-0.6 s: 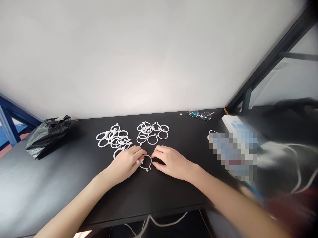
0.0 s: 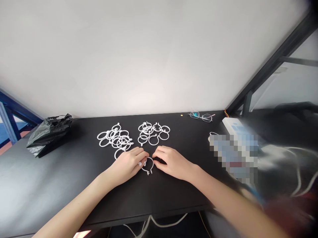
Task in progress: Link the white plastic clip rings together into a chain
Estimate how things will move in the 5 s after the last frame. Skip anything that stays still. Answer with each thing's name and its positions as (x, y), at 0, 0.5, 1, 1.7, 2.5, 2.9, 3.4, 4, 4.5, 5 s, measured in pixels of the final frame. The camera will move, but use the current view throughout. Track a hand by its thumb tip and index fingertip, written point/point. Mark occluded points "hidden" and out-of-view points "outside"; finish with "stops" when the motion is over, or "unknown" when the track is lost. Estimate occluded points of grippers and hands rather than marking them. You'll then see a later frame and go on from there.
bunch of white clip rings: (147, 165) (148, 165) (148, 162) (141, 148) (137, 147) (141, 150) stops
white clip ring: (154, 140) (154, 140) (154, 140) (154, 140) (155, 149) (151, 145) hidden hidden hidden hidden
white clip ring: (164, 136) (164, 136) (164, 136) (164, 136) (164, 136) (164, 136) (164, 136) (161, 144) (152, 145) hidden
white clip ring: (165, 129) (165, 129) (165, 129) (165, 129) (165, 129) (165, 129) (165, 129) (162, 135) (165, 137) (165, 137)
left hand: (144, 158)/(148, 160) (144, 159)/(149, 159) (150, 162)/(153, 158) (140, 145)/(145, 137) (137, 141)/(140, 135) (140, 145)/(146, 137) (142, 147)/(144, 135) (141, 143)/(138, 132) (137, 139)/(139, 132) (144, 151)/(144, 133)
right hand: (154, 161)/(153, 162) (153, 162)/(152, 162) (153, 160)/(152, 162) (154, 157)/(152, 157) (154, 156)/(157, 158) (155, 152)/(155, 155) (160, 146)/(158, 141) (160, 148)/(160, 150) (154, 151)/(154, 154) (156, 156)/(148, 146)

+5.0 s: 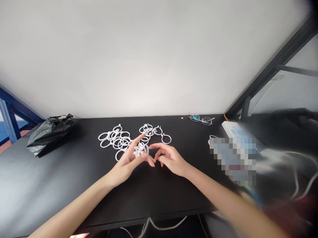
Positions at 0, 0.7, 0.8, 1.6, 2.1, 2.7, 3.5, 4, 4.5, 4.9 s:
bunch of white clip rings: (142, 150) (149, 163) (149, 163) (148, 165) (153, 165) (153, 171) (152, 156) (159, 155) (158, 159) (155, 157)
left hand: (146, 153)/(146, 135) (155, 167)/(163, 152) (154, 168)/(159, 146) (155, 174)/(158, 149) (144, 159)/(155, 150) (150, 161)/(160, 155) (148, 148)/(153, 145) (156, 150)/(158, 160) (156, 155)/(157, 169) (148, 150)/(146, 163)
right hand: (157, 157)/(150, 147) (151, 160)/(148, 163) (152, 160)/(147, 160) (154, 171)/(153, 164) (158, 166)/(158, 168) (158, 160)/(158, 173) (154, 148)/(154, 156) (160, 141)/(159, 156) (155, 146)/(159, 164) (161, 141)/(170, 161)

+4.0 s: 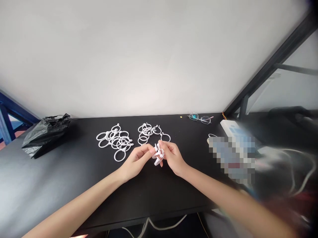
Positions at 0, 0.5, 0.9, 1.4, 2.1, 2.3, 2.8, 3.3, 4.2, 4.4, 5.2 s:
bunch of white clip rings: (158, 154) (157, 159) (154, 156) (139, 134) (108, 141) hidden hidden hidden hidden hidden hidden
white clip ring: (165, 138) (165, 138) (165, 138) (165, 138) (165, 138) (166, 138) (164, 126) hidden hidden hidden hidden
stack of white clip rings: hidden hidden hidden hidden hidden hidden (143, 136) (131, 133) (140, 135) (148, 141) (139, 138)
left hand: (156, 149)/(157, 160) (155, 154)/(156, 169) (148, 149)/(145, 163) (135, 136)/(139, 144) (118, 141)/(116, 139) (136, 148)/(143, 143) (145, 136)/(142, 145) (135, 129)/(139, 129) (146, 136)/(150, 137) (148, 136)/(156, 139) (145, 137)/(148, 138)
right hand: (159, 141)/(159, 155) (155, 146)/(158, 163) (161, 140)/(169, 161) (163, 137)/(157, 138) (167, 135)/(165, 138) (164, 143)/(163, 141) (163, 133)/(162, 134) (151, 140)/(150, 140) (162, 132)/(164, 132) (159, 135)/(160, 134) (159, 139)/(158, 138)

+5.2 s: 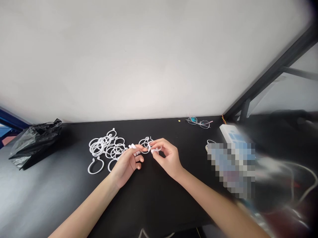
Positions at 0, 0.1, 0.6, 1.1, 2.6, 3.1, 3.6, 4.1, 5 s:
stack of white clip rings: (134, 149) (136, 151) (146, 157) (143, 153) (130, 144) (132, 145) (139, 148) (136, 145) (140, 150)
white clip ring: hidden hidden hidden hidden (153, 157) (156, 148) (156, 161) (155, 146) (156, 149)
left hand: (140, 147)/(143, 148) (141, 148)/(147, 148) (146, 152)/(156, 155) (143, 148)/(152, 150) (143, 146)/(145, 148) (141, 145)/(145, 147) (147, 152)/(149, 152) (141, 144)/(142, 150) (110, 133)/(107, 127)
right hand: (154, 151)/(153, 151) (153, 150)/(153, 149) (151, 153)/(148, 157) (149, 156)/(148, 154) (155, 162)/(150, 158) (151, 145)/(150, 148) (149, 149)/(146, 157) (157, 140)/(158, 139) (152, 148)/(150, 146)

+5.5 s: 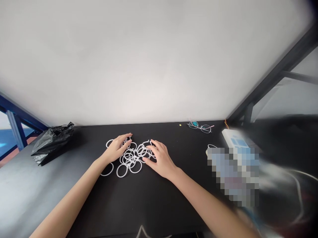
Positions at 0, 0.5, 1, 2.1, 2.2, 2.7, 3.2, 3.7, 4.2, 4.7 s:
white clip ring: (107, 169) (115, 171) (108, 173) stops
white clip ring: (122, 171) (126, 177) (123, 177) stops
white clip ring: (136, 167) (140, 175) (140, 176) stops
cluster of white clip rings: (129, 157) (133, 163) (131, 164) (131, 164) (131, 164) (131, 164) (131, 164) (129, 165) (128, 155) (132, 146)
left hand: (131, 141)/(133, 135) (134, 141)/(137, 137) (134, 148)/(137, 144) (131, 146)/(133, 144) (133, 147)/(134, 144) (134, 150)/(138, 147) (129, 146)/(131, 143) (129, 163)/(135, 160) (129, 152)/(132, 149) (134, 148)/(132, 143)
right hand: (145, 158)/(147, 149) (147, 157)/(145, 154) (152, 154)/(150, 155) (151, 152)/(147, 153) (152, 153)/(146, 152) (151, 154)/(146, 154) (152, 151)/(149, 153) (150, 154)/(144, 154) (153, 151)/(149, 153) (141, 168)/(139, 169)

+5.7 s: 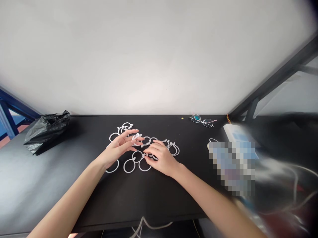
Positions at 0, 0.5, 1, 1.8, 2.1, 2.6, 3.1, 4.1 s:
white clip ring: (112, 166) (112, 166) (112, 166) (112, 166) (112, 166) (112, 166) (110, 167) (146, 154)
white clip ring: (145, 164) (149, 155) (148, 155) (148, 157) (147, 153) (121, 141) hidden hidden
cluster of white clip rings: (137, 139) (137, 147) hidden hidden hidden hidden hidden hidden
left hand: (136, 139)/(139, 132) (142, 150)/(143, 144) (149, 157)/(156, 150) (152, 164)/(152, 154) (150, 159)/(149, 152) (134, 144)/(131, 135) (105, 165)/(99, 172) (149, 160)/(151, 145)
right hand: (146, 155)/(144, 156) (152, 147)/(148, 146) (151, 151)/(151, 150) (149, 152)/(147, 154) (151, 150)/(147, 150) (155, 147)/(151, 147) (155, 149)/(149, 149) (149, 150)/(149, 151)

